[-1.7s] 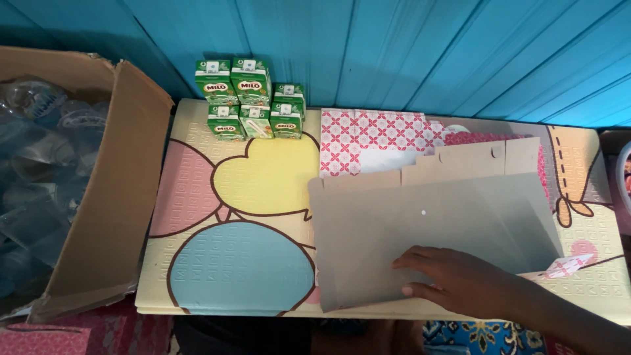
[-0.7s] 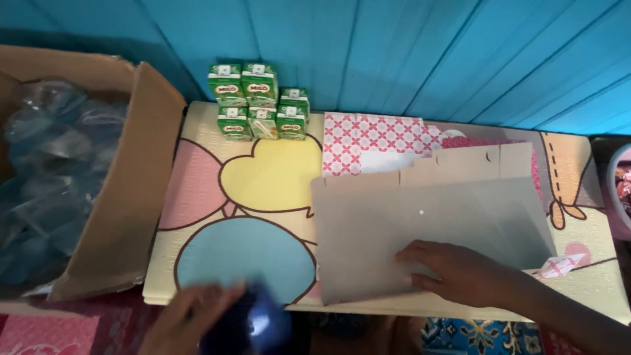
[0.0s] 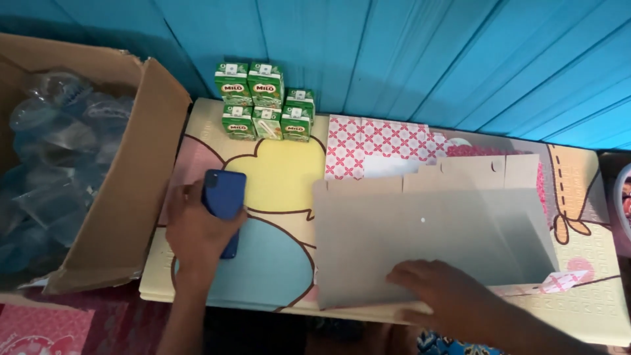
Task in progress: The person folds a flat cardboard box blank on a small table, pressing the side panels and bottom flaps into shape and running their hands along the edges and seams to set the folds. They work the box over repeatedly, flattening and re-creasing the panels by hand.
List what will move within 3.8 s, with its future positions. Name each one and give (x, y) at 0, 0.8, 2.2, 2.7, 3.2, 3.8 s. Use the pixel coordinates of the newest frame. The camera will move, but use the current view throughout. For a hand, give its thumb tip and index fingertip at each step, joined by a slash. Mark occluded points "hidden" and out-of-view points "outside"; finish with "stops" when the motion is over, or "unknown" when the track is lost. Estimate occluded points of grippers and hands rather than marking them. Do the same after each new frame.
pink patterned cardboard box blank with grey inside: (428, 232) (473, 207) (489, 202) stops
left hand: (243, 210)/(205, 182) (243, 203)/(204, 182) (373, 240)/(372, 228) (372, 234)/(374, 227) stops
right hand: (402, 314)/(391, 279) (435, 266)/(432, 255) (388, 243)/(389, 230) (378, 238)/(386, 230) stops

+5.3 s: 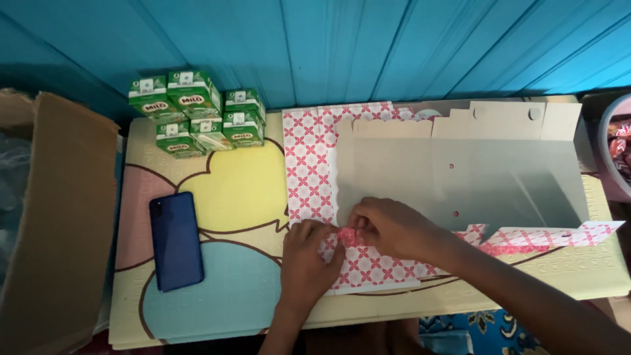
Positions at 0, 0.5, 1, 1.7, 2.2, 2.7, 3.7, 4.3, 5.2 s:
left hand: (340, 246)/(336, 231) (347, 248)/(338, 231) (343, 248)/(339, 228) (345, 247)/(336, 227) (348, 247)/(335, 231) (350, 246)/(336, 230) (352, 248)/(333, 229) (323, 246)/(323, 232) (337, 254)/(331, 231)
right hand: (365, 239)/(358, 231) (355, 240)/(355, 230) (358, 238)/(356, 228) (355, 239)/(357, 228) (355, 239)/(357, 229) (355, 239)/(357, 228) (354, 240)/(357, 229) (359, 259)/(358, 254) (354, 256)/(356, 250)

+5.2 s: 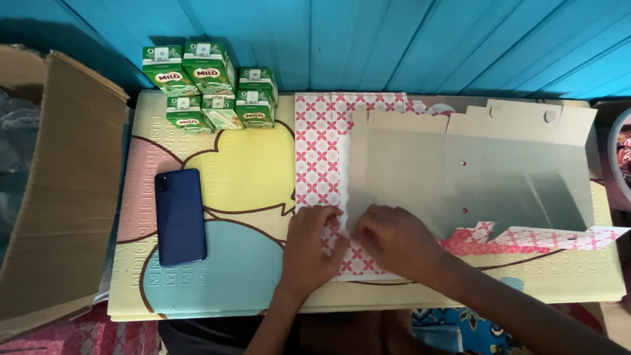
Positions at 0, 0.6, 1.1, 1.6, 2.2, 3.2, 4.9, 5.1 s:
pink patterned cardboard box blank with grey inside: (466, 183) (469, 182) (472, 183) (473, 181) (470, 188) (471, 198) (383, 227) (381, 216)
left hand: (345, 238)/(340, 214) (350, 234)/(343, 206) (354, 234)/(343, 206) (343, 237)/(341, 206) (344, 234)/(343, 211) (334, 238)/(350, 226) unknown
right hand: (360, 241)/(363, 235) (368, 229)/(365, 221) (367, 228)/(365, 219) (368, 236)/(367, 224) (417, 256)/(408, 226) (502, 262)/(495, 255) (436, 184)/(442, 164) (456, 186)/(457, 172)

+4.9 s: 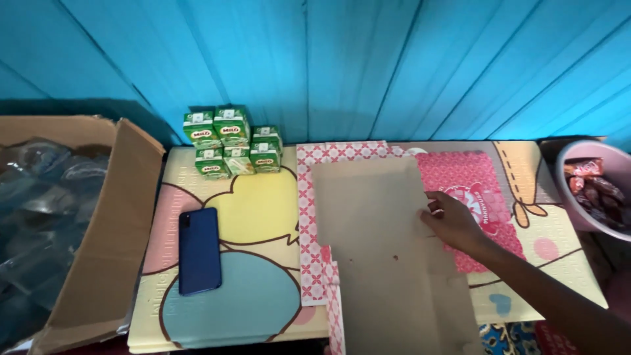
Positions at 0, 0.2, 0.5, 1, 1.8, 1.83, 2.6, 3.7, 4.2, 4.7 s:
pink patterned cardboard box blank with grey inside: (380, 259) (378, 251) (379, 254) (371, 232) (371, 219) (370, 218) (380, 194) (373, 216) stops
right hand: (421, 216)/(426, 199) (437, 215)/(438, 205) (461, 262)/(455, 256) (479, 279)/(464, 281) (467, 181)/(464, 170) (466, 178)/(461, 164) (449, 171)/(449, 151) (460, 195)/(457, 186) stops

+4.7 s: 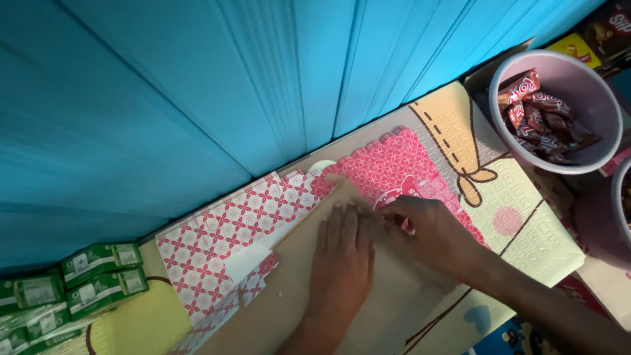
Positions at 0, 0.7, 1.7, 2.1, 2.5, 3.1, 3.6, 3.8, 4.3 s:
left hand: (372, 246)/(361, 212) (379, 250)/(364, 217) (380, 258)/(373, 226) (380, 259)/(374, 232) (378, 263)/(379, 234) (379, 271)/(383, 236) (381, 277)/(385, 245) (380, 281)/(388, 251) (387, 283)/(391, 254)
right hand: (393, 227)/(380, 215) (399, 225)/(387, 214) (398, 240)/(389, 233) (403, 233)/(396, 228) (403, 239)/(394, 233) (406, 244)/(395, 236) (408, 243)/(401, 237) (410, 241)/(405, 235) (411, 246)/(405, 242)

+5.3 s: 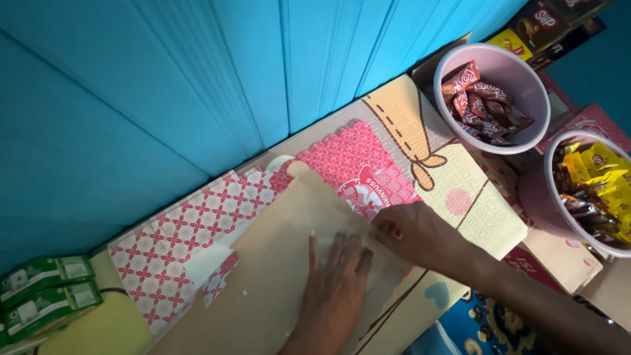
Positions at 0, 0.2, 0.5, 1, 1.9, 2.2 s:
pink patterned cardboard box blank with grey inside: (263, 307) (262, 307) (261, 306) (260, 306) (257, 308) (250, 300)
left hand: (360, 277)/(364, 253) (359, 281)/(369, 254) (360, 282)/(368, 253) (361, 284)/(374, 253) (316, 225)/(311, 198) (311, 221)/(304, 196)
right hand: (380, 240)/(379, 238) (382, 241)/(378, 238) (384, 240)/(380, 237) (385, 245)/(377, 241) (369, 221)/(365, 215) (325, 187)/(321, 178)

